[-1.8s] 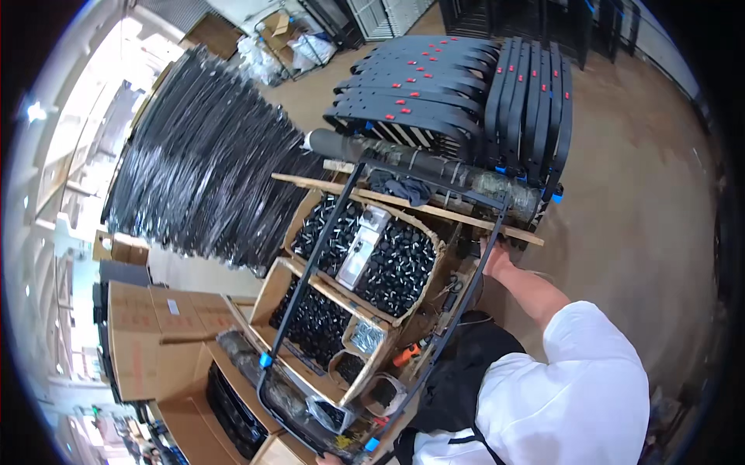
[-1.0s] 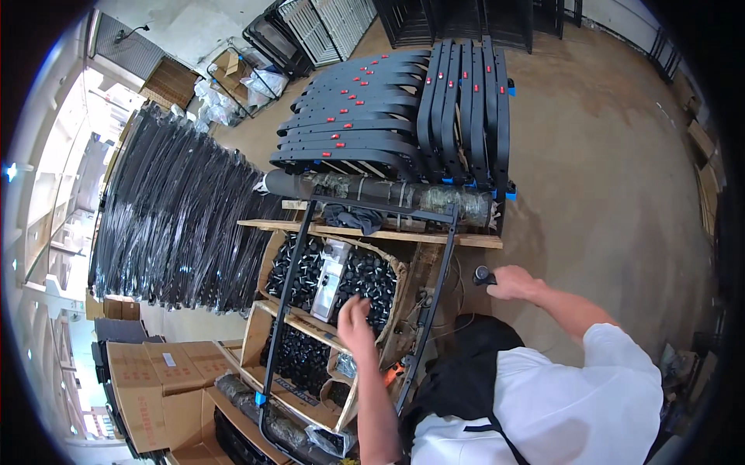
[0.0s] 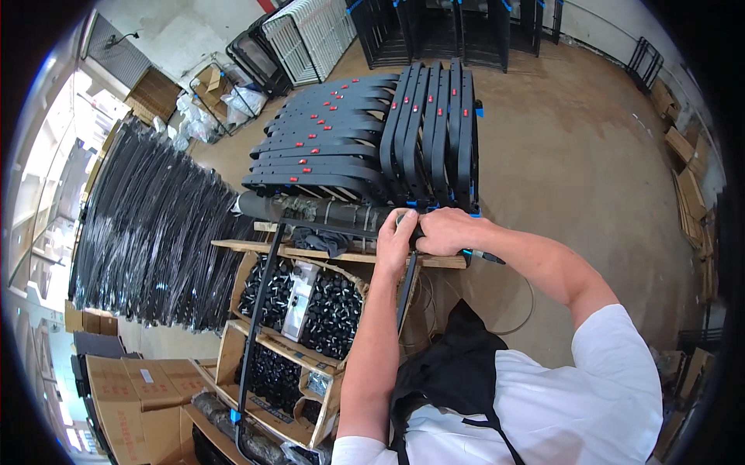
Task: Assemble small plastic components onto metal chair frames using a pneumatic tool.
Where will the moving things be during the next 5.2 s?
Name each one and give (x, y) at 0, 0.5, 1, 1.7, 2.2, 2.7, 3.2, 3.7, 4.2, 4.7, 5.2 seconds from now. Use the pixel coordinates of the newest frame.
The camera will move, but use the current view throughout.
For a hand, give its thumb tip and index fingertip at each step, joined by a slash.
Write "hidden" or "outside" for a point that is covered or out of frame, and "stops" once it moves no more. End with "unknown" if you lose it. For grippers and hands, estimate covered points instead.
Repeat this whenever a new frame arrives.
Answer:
black pneumatic drill with air hose: (419, 234) (426, 236) (433, 233) (390, 216) (260, 202) (253, 203) (257, 205) (262, 209) (257, 206) (218, 306) (219, 334)
left hand: (412, 214)/(419, 216) (420, 218)/(425, 219) (428, 214)/(432, 216) (377, 192)/(386, 199) (249, 188)/(260, 192) (241, 192)/(251, 193) (245, 195)/(255, 196) (248, 199)/(258, 200) (244, 193)/(253, 193) (204, 294)/(212, 293) (204, 325)/(213, 324)
right hand: (427, 244)/(437, 239) (430, 250)/(442, 246) (440, 251)/(444, 251) (397, 235)/(411, 231) (272, 212)/(284, 212) (264, 208)/(272, 210) (266, 211)/(277, 211) (272, 218)/(282, 216) (270, 214)/(276, 212) (226, 310)/(238, 306) (226, 341)/(236, 336)

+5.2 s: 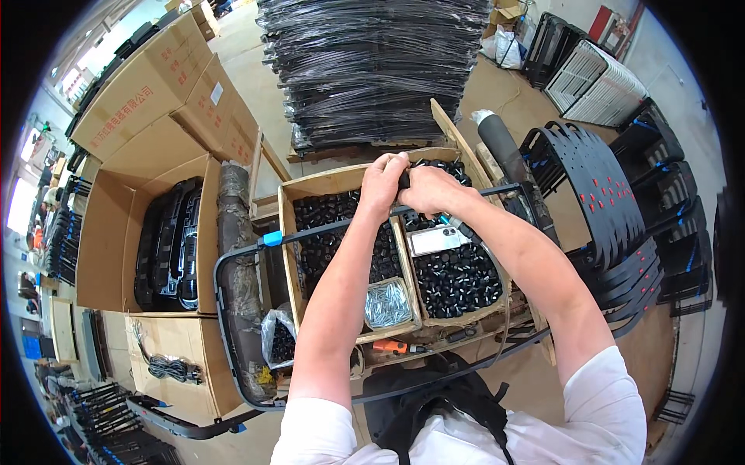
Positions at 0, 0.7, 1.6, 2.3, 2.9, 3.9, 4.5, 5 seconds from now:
black pneumatic drill with air hose: (405, 180) (404, 184) (409, 185) (454, 332) (460, 388) (442, 391) (429, 425) (347, 373)
left hand: (403, 154)/(408, 165) (404, 160)/(408, 169) (407, 162)/(414, 167) (459, 310)/(462, 313) (461, 374)/(464, 371) (444, 378)/(446, 378) (418, 425)/(415, 425) (339, 348)/(341, 350)
right hand: (409, 197)/(418, 205) (409, 200)/(420, 209) (412, 207)/(416, 207) (455, 348)/(473, 346) (460, 405)/(469, 394) (450, 406)/(451, 398) (435, 440)/(432, 409) (366, 389)/(351, 360)

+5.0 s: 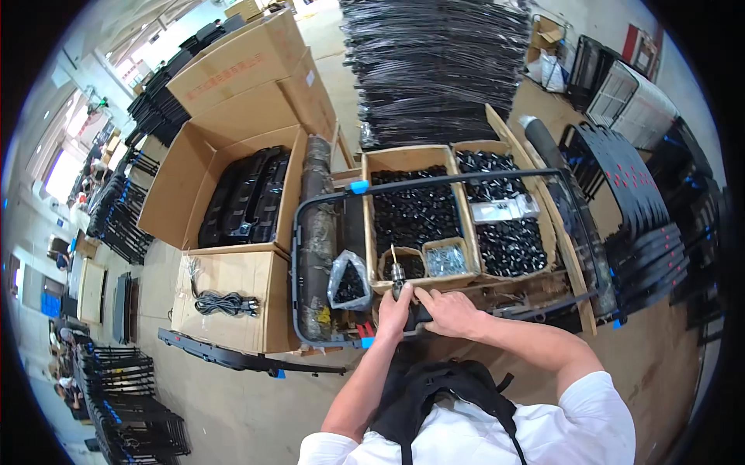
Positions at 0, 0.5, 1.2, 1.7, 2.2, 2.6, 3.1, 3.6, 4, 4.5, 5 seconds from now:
black pneumatic drill with air hose: (412, 309) (370, 253) (369, 248) (370, 245) (368, 246) (367, 249) (379, 249) (382, 247) (383, 243) (381, 244) (383, 249)
left hand: (408, 284)/(407, 291) (364, 233)/(363, 245) (363, 229)/(360, 241) (364, 225)/(353, 237) (365, 226)/(354, 239) (367, 231)/(354, 244) (379, 230)/(365, 242) stops
right hand: (429, 326)/(420, 291) (380, 267)/(374, 237) (372, 262)/(374, 234) (371, 259)/(373, 229) (372, 260)/(370, 240) (374, 263)/(371, 243) (385, 262)/(387, 236) (385, 259)/(388, 232) (386, 255)/(388, 228) (388, 258)/(384, 238) (389, 261)/(385, 241)

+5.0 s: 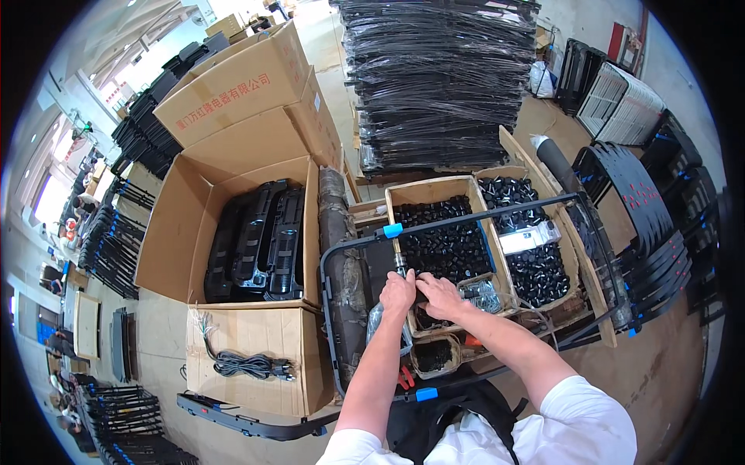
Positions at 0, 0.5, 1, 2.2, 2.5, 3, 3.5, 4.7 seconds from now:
black pneumatic drill with air hose: (416, 293) (423, 366) (438, 442) (430, 432) (429, 432) (429, 436) (438, 437) (441, 434)
left hand: (412, 271)/(395, 281) (414, 338)/(414, 345) (424, 420)/(423, 423) (423, 408)/(416, 409) (422, 406)/(412, 405) (422, 411)/(416, 412) (433, 413)/(429, 418) (434, 409)/(428, 411)
right hand: (424, 306)/(419, 285) (437, 378)/(427, 352) (448, 443)/(435, 423) (438, 438)/(434, 407) (438, 437)/(432, 419) (436, 441)/(431, 423) (445, 442)/(445, 421) (448, 439)/(448, 412)

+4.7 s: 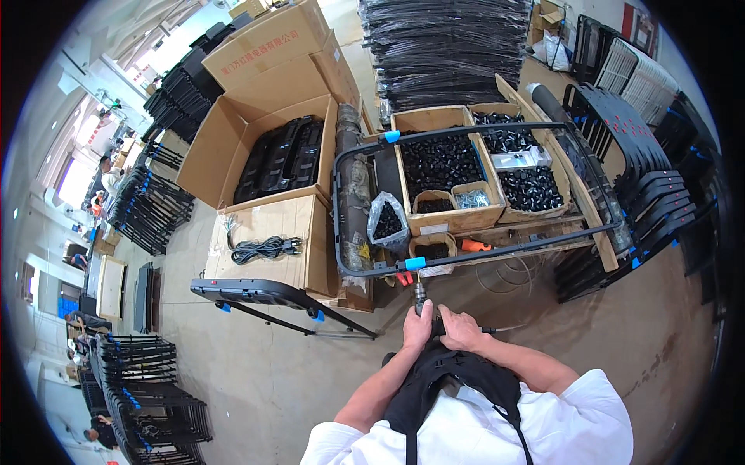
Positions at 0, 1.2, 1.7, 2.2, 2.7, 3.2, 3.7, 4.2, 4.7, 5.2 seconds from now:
black pneumatic drill with air hose: (433, 323) (437, 311) (443, 327) (530, 299) (569, 237) (573, 230) stops
black plastic screw-in foot: hidden hidden hidden hidden hidden hidden (518, 174) (547, 122) (555, 126) (555, 125)
black plastic screw-in foot: hidden hidden hidden hidden hidden hidden hidden (516, 201) (580, 210) (612, 220)
left hand: (428, 301)/(424, 311) (440, 292)/(433, 300) (448, 312)/(446, 324) (465, 312)/(465, 318) (524, 209)/(523, 207) (505, 202)/(506, 193) (519, 167)/(518, 171) (549, 125)/(547, 121) (552, 124)/(552, 121) (555, 125)/(557, 121)
right hand: (442, 339)/(443, 307) (454, 331)/(445, 304) (461, 345)/(458, 322) (524, 317)/(537, 304) (561, 256)/(572, 245) (565, 266)/(569, 253) (521, 200)/(521, 200) (518, 208)/(517, 201) (579, 213)/(574, 206) (611, 224)/(613, 218)

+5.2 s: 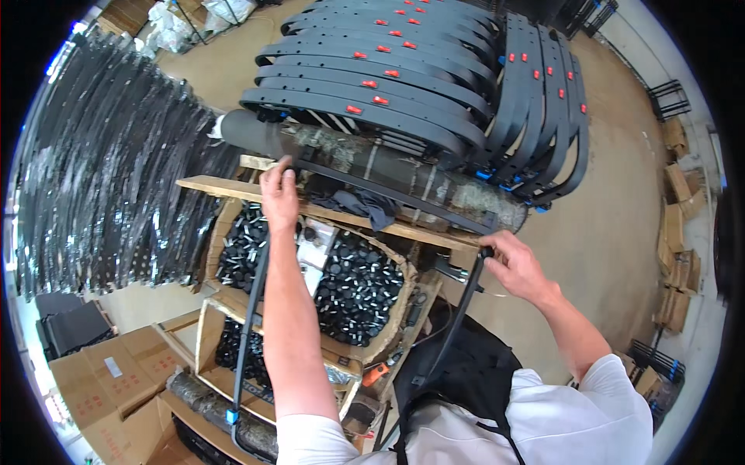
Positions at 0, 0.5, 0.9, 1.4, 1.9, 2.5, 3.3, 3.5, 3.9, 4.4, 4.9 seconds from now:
black plastic screw-in foot: (289, 170) (292, 169) (293, 167) (295, 166) (299, 164) (295, 168) (295, 167) (300, 164) (296, 168) (302, 164) (309, 161)
black plastic screw-in foot: (487, 251) (498, 246) (495, 245) (493, 244) (500, 243) (497, 242) (490, 240) (493, 239) (492, 238) (495, 238) (501, 236)
left hand: (288, 172)/(284, 159) (286, 172)/(290, 160) (285, 171)/(290, 159) (289, 169)/(289, 158) (299, 166)/(294, 157) (299, 168)/(292, 155) (310, 167)/(273, 154) (299, 170)/(264, 157) (302, 166)/(262, 156) (306, 157)/(289, 168) (278, 175)/(274, 173)
right hand: (491, 263)/(485, 246) (503, 255)/(498, 241) (493, 252)/(496, 239) (489, 247)/(501, 231) (499, 262)/(511, 239) (513, 256)/(514, 244) (491, 248)/(505, 239) (493, 247)/(511, 242) (489, 247)/(507, 241) (492, 245)/(508, 240) (497, 241)/(512, 237)

